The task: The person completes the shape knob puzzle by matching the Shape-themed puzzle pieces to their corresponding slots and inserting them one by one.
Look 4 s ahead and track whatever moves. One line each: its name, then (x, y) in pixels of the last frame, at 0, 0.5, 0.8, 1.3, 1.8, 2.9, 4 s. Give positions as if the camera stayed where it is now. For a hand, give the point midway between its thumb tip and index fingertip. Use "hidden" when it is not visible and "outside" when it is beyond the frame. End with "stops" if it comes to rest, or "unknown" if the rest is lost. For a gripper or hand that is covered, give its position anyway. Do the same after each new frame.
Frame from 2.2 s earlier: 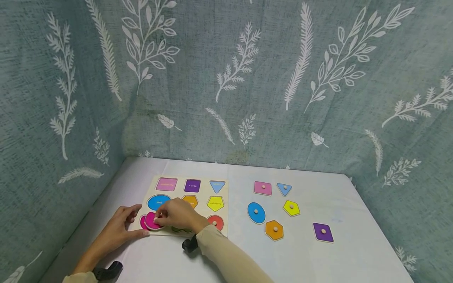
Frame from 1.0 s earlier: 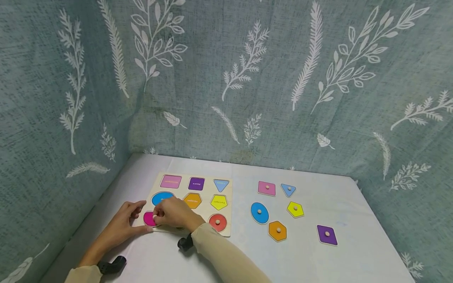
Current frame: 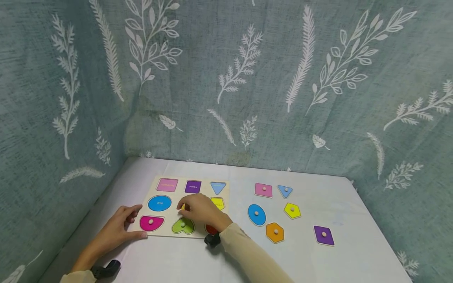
blue oval puzzle piece: (257, 215) (257, 215) (257, 215) (258, 215) (258, 214) (253, 207) (230, 203)
right hand: (173, 211) (217, 205) (238, 208) (251, 213) (250, 213) (245, 207) (224, 203)

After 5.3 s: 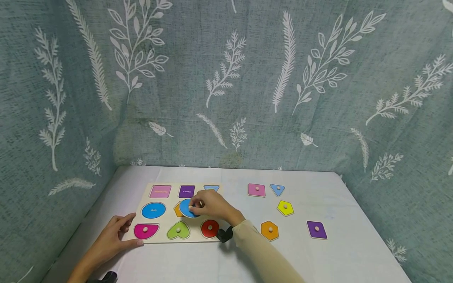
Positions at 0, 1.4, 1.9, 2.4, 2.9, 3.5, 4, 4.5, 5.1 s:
blue oval puzzle piece: (190, 208) (161, 213) (155, 212) stops
right hand: (186, 209) (157, 213) (152, 212) (148, 211) (148, 210) (147, 210) (148, 210) (147, 210) (181, 198)

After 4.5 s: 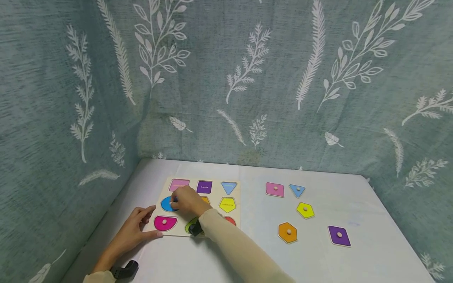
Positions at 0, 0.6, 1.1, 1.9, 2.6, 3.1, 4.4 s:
right hand: (167, 203) (198, 193) (240, 195) (290, 204) (303, 212) (300, 209) (299, 207)

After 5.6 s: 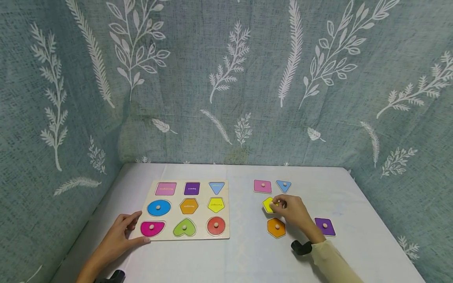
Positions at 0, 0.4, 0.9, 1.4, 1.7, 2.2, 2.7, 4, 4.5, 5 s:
yellow pentagon puzzle piece: (271, 205) (264, 204) (252, 202) (241, 202) (238, 202) (234, 203) (227, 205) (217, 204) stops
right hand: (266, 205) (258, 204) (246, 203) (235, 203) (232, 203) (228, 203) (222, 204) (211, 203) stops

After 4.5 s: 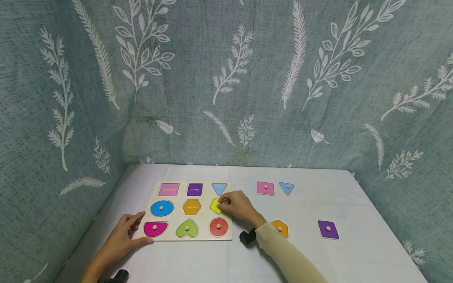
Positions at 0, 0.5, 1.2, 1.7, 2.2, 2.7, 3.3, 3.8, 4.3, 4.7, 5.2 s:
orange hexagon puzzle piece: (280, 230) (280, 230) (280, 230) (280, 230) (279, 230) (279, 230) (279, 229) (275, 223) (270, 221) (265, 218) (258, 213)
right hand: (213, 205) (213, 205) (241, 205) (266, 220) (273, 228) (273, 229) (274, 228) (270, 223) (265, 220) (260, 217) (253, 213)

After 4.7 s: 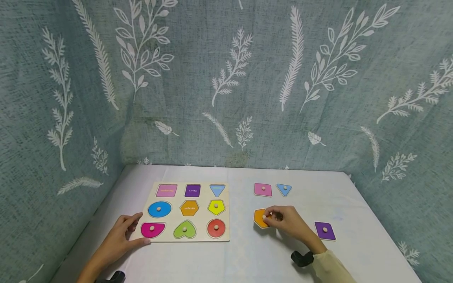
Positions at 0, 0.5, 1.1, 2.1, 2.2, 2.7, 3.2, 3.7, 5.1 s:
orange hexagon puzzle piece: (263, 219) (256, 214) (245, 210) (222, 206) (219, 206) (207, 205) (201, 205) (197, 205) (189, 208)
right hand: (258, 218) (251, 214) (240, 211) (218, 206) (215, 206) (203, 206) (197, 205) (193, 206) (185, 208)

